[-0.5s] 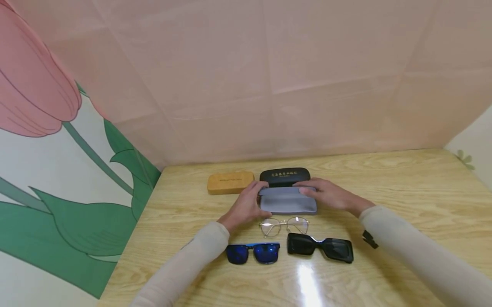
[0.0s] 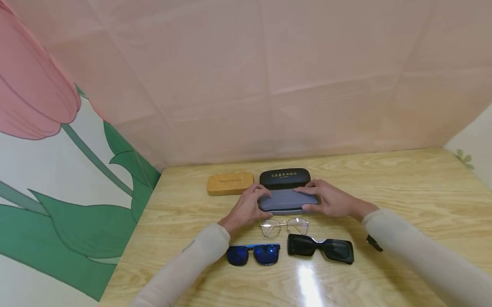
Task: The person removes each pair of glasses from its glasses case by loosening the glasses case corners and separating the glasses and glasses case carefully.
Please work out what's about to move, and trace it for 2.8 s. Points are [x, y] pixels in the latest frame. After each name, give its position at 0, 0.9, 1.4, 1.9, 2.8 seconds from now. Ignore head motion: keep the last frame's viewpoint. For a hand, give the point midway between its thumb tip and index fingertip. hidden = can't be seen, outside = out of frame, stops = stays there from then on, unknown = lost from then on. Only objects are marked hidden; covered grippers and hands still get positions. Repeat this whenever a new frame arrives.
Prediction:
blue-gray glasses case: [288, 201] [285, 203] [292, 202] [316, 200] [339, 194]
left hand: [282, 206] [282, 209] [279, 203] [271, 212] [270, 213]
right hand: [306, 199] [291, 207] [299, 206] [326, 204] [350, 199]

